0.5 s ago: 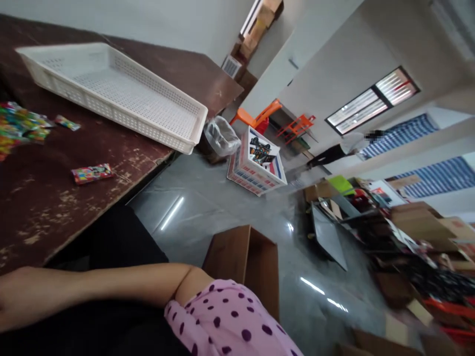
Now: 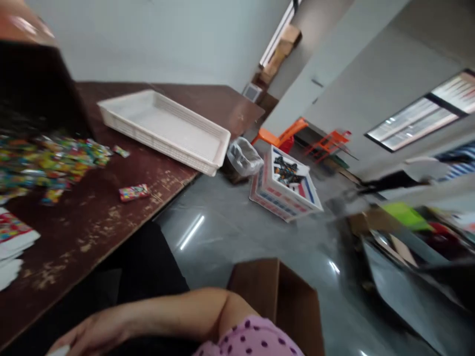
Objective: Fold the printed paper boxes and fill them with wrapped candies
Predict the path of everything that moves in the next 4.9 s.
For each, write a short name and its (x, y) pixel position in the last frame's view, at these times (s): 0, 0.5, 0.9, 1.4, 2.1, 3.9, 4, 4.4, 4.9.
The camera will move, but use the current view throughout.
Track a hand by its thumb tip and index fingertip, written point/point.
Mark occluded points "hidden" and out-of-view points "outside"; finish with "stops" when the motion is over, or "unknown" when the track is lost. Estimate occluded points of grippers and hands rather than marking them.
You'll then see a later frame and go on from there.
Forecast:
red printed paper box: (59, 351) outside outside outside outside hidden outside outside outside
wrapped colorful candy: (121, 151) (121, 151) (121, 151) (121, 151) (121, 151) (118, 157) (111, 168) hidden hidden
right hand: outside outside outside outside outside (101, 164)/(101, 159) (90, 185)/(94, 176) (69, 289)/(58, 285) outside

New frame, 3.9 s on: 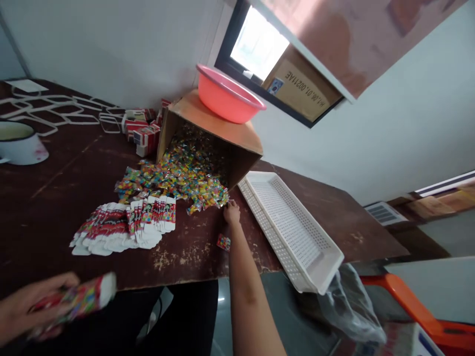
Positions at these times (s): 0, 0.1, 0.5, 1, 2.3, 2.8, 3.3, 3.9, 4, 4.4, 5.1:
red printed paper box: hidden (106, 270) (150, 261) (139, 280) (224, 242) stops
red printed paper box: hidden hidden hidden hidden (168, 215) (169, 215) (128, 257) (174, 230) (165, 231) (142, 238) (166, 221)
right hand: (226, 207)/(227, 202) (213, 216)/(217, 210) (167, 288)/(166, 276) (152, 275)/(145, 271) (222, 230)/(217, 225) (178, 227)/(174, 226) (135, 282)/(134, 284) (190, 245)/(188, 244) (181, 246)/(180, 245) (148, 248)/(145, 251) (182, 229)/(177, 232)

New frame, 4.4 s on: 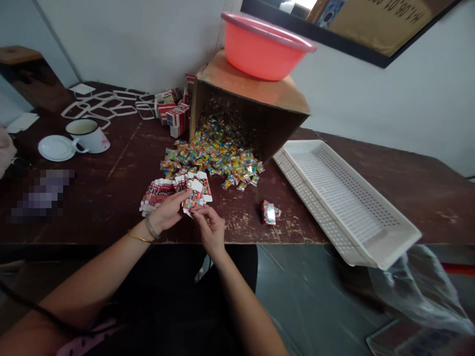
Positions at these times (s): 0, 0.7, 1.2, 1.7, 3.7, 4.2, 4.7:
red printed paper box: (193, 202) (211, 188) (185, 223) (190, 251) (152, 296) (176, 271) (197, 247)
wrapped colorful candy: hidden hidden hidden hidden hidden (223, 209) (211, 230)
left hand: (194, 190)/(198, 194) (193, 186)/(196, 192) (198, 216)/(202, 216) (203, 259)/(199, 258) unknown
right hand: (198, 211)/(196, 214) (224, 197)/(220, 201) (189, 237)/(188, 229) (196, 249)/(194, 247) (158, 293)/(155, 292) (212, 226)/(215, 211) (216, 228)/(214, 227)

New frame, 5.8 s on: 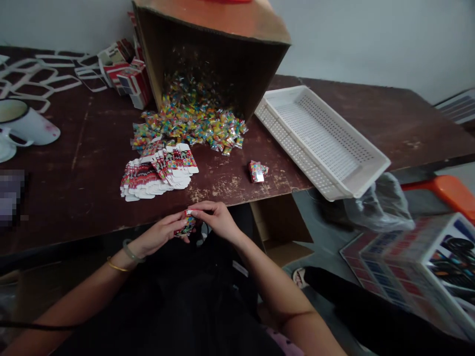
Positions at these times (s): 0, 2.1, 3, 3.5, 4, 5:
left hand: (187, 219)/(196, 216) (180, 173)/(181, 167) unknown
right hand: (192, 214)/(186, 210) (262, 216)/(263, 209) (180, 163)/(180, 156) unknown

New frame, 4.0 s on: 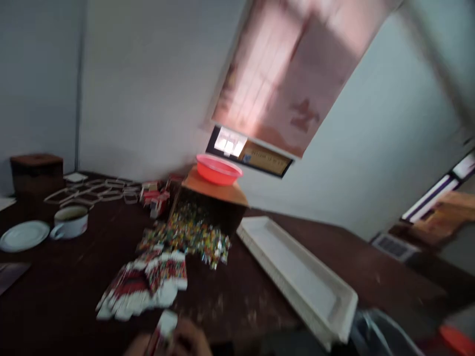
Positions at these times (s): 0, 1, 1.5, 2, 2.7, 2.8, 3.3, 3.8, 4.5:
red printed paper box: hidden outside outside (147, 324) (186, 332) (188, 329) (179, 335) (182, 327) (201, 339)
wrapped colorful candy: hidden hidden hidden (204, 307) (194, 308) (195, 306) hidden hidden hidden

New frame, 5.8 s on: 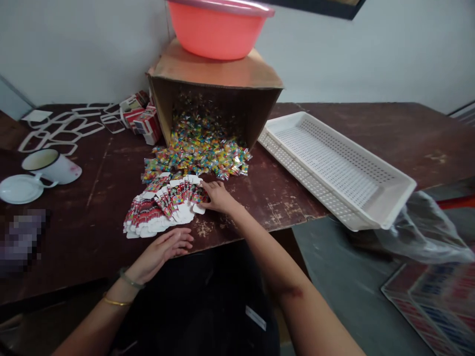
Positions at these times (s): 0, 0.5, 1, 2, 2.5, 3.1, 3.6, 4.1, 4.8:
red printed paper box: (199, 196) (193, 246) (194, 266) (187, 316) (183, 311) (166, 308) (181, 228) (198, 249) (192, 260)
wrapped colorful candy: hidden hidden hidden hidden hidden hidden (235, 207) (208, 235) hidden
left hand: (182, 233)/(190, 231) (205, 245)/(202, 243) (202, 256)/(197, 247) (179, 320)/(197, 294) (179, 322)/(195, 305) (175, 313)/(179, 307) (183, 242)/(185, 233) (203, 260)/(204, 245) (201, 268)/(200, 262)
right hand: (198, 207)/(199, 184) (190, 258)/(194, 239) (202, 255)/(205, 241) (184, 302)/(178, 302) (184, 294)/(180, 297) (216, 225)/(209, 219) (225, 232)/(231, 211) (210, 231)/(205, 232) (195, 250)/(196, 241)

